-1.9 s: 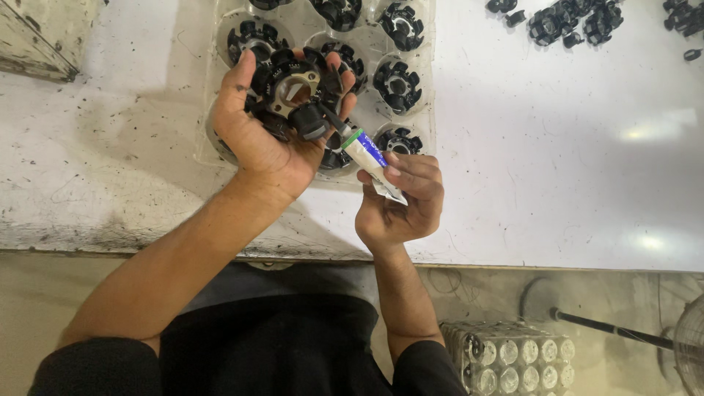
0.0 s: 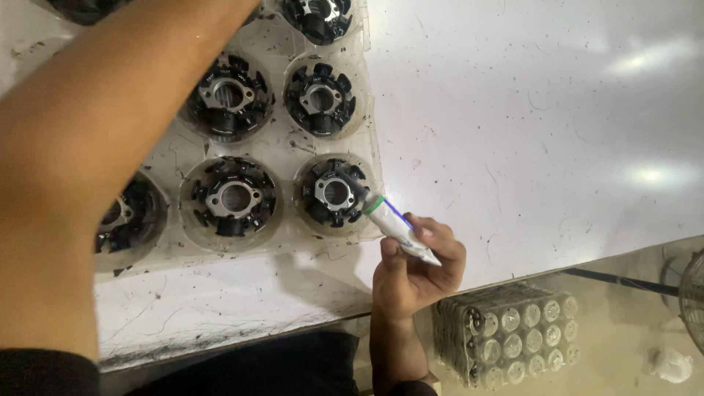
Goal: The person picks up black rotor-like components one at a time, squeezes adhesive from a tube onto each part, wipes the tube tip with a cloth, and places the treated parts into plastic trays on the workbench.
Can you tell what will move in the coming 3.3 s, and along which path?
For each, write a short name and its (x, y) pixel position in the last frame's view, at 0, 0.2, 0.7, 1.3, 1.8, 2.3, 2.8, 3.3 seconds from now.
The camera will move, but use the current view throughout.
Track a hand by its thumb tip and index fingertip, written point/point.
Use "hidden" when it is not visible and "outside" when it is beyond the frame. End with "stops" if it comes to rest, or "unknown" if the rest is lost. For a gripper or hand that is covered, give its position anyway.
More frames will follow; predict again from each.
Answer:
white and blue adhesive tube: (393, 224) (406, 199) (345, 217) (263, 250) (274, 286) (261, 294) (266, 293) (290, 279)
black rotor with metal hub: hidden (334, 10) outside (77, 189) (93, 227) (99, 225) (101, 216) (132, 202)
right hand: (394, 239)/(425, 234) (412, 220)/(431, 207) (361, 241)/(379, 218) (267, 258)/(290, 277) (260, 284)/(301, 315) (250, 288)/(281, 323) (252, 288)/(285, 322) (280, 282)/(326, 303)

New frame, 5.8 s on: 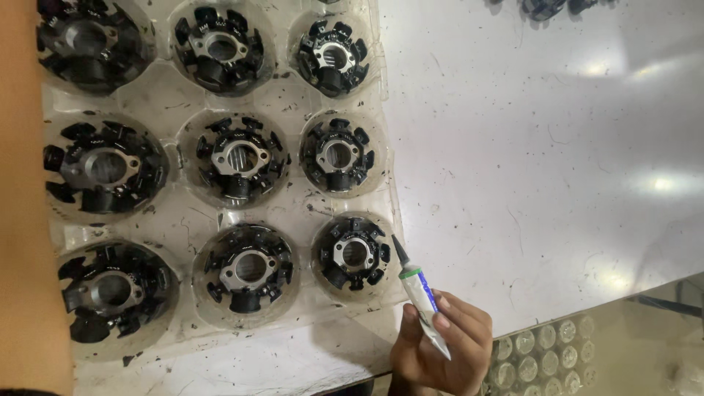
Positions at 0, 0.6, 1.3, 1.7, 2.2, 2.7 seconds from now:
white and blue adhesive tube: (422, 299) (413, 288) (329, 335) outside outside outside
left hand: (257, 17)/(229, 1) (173, 41)/outside outside unknown
right hand: (410, 303)/(442, 313) (409, 295)/(439, 300) (336, 363)/(359, 330) outside/(348, 395) outside outside

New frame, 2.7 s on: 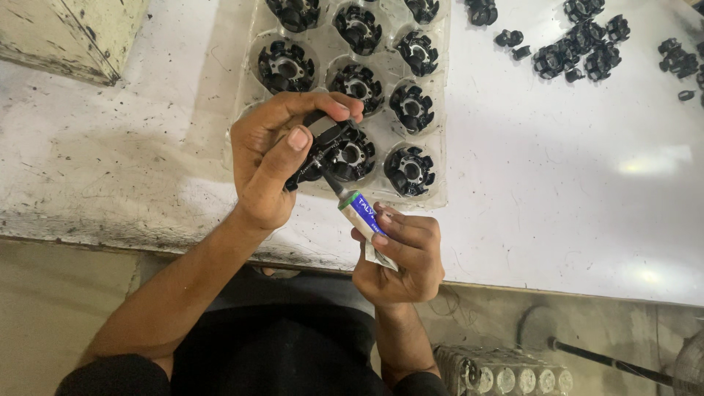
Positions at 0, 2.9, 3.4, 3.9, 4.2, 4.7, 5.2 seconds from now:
white and blue adhesive tube: (364, 220) (451, 198) (450, 200) (458, 187) (462, 186) (422, 191) (396, 199)
black rotor with metal hub: hidden hidden hidden hidden outside (325, 126) (263, 107)
right hand: (356, 222)/(380, 235) (458, 204)/(469, 196) (455, 207)/(466, 199) (465, 194)/(473, 187) (464, 193)/(478, 189) (425, 203)/(444, 195) (391, 215)/(415, 206)

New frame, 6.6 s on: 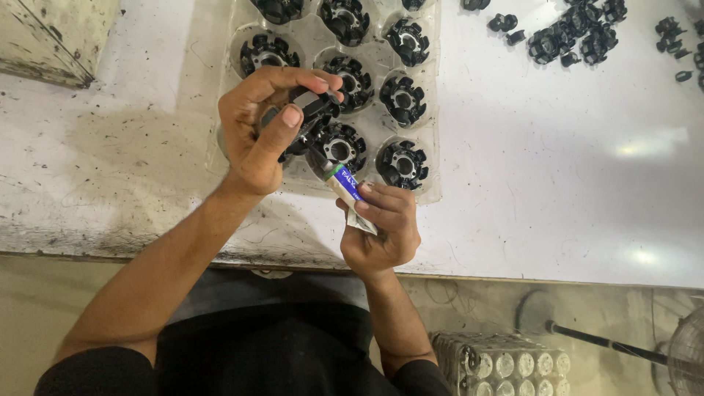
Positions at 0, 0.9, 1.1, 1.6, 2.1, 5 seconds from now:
white and blue adhesive tube: (349, 191) (359, 191) (376, 201) (365, 201) (355, 198) (419, 184)
black rotor with metal hub: (299, 119) (293, 117) (290, 124) (296, 139) (289, 136) hidden
left hand: (294, 112)/(317, 86) (263, 90)/(300, 77) (242, 96)/(288, 80) (253, 110)/(296, 103) (249, 107)/(293, 103) unknown
right hand: (343, 195)/(363, 205) (356, 198)/(372, 204) (363, 203)/(394, 215) (353, 200)/(381, 215) (353, 202)/(372, 212) (412, 197)/(430, 193)

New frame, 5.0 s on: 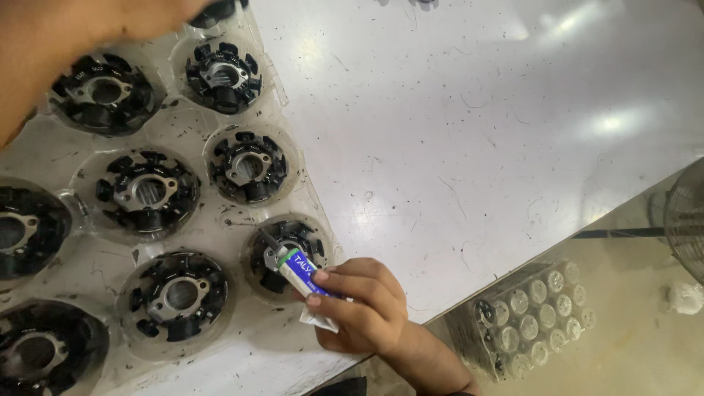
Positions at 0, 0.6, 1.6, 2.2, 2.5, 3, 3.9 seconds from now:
white and blue adhesive tube: (305, 279) (358, 237) (266, 320) outside outside outside outside
black rotor with metal hub: hidden (94, 333) outside outside outside outside outside
right hand: (307, 292)/(318, 295) (355, 254)/(385, 248) (267, 339)/(299, 323) outside outside outside outside

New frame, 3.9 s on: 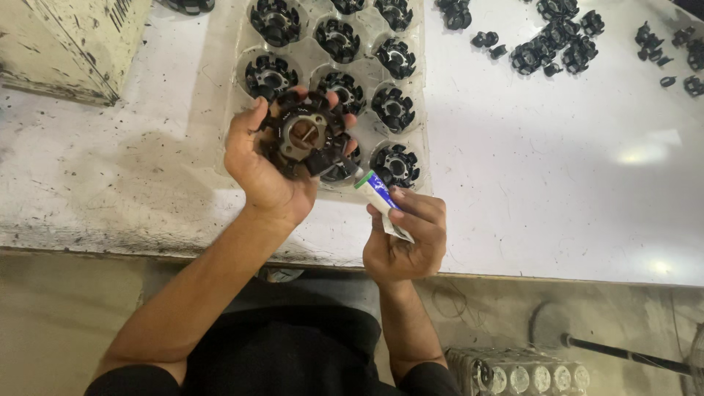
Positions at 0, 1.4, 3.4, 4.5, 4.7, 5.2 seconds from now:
white and blue adhesive tube: (381, 199) (365, 208) (418, 170) (270, 236) (236, 231) outside
black rotor with metal hub: (305, 134) (306, 149) hidden hidden hidden outside
left hand: (256, 103)/(303, 93) (266, 115)/(310, 118) (413, 44)/(414, 27) (269, 245)/(271, 214) (222, 231)/(233, 218) outside
right hand: (368, 201)/(394, 213) (361, 204)/(379, 220) (415, 180)/(435, 178) (280, 243)/(301, 231) (258, 249)/(280, 231) (360, 228)/(367, 227)

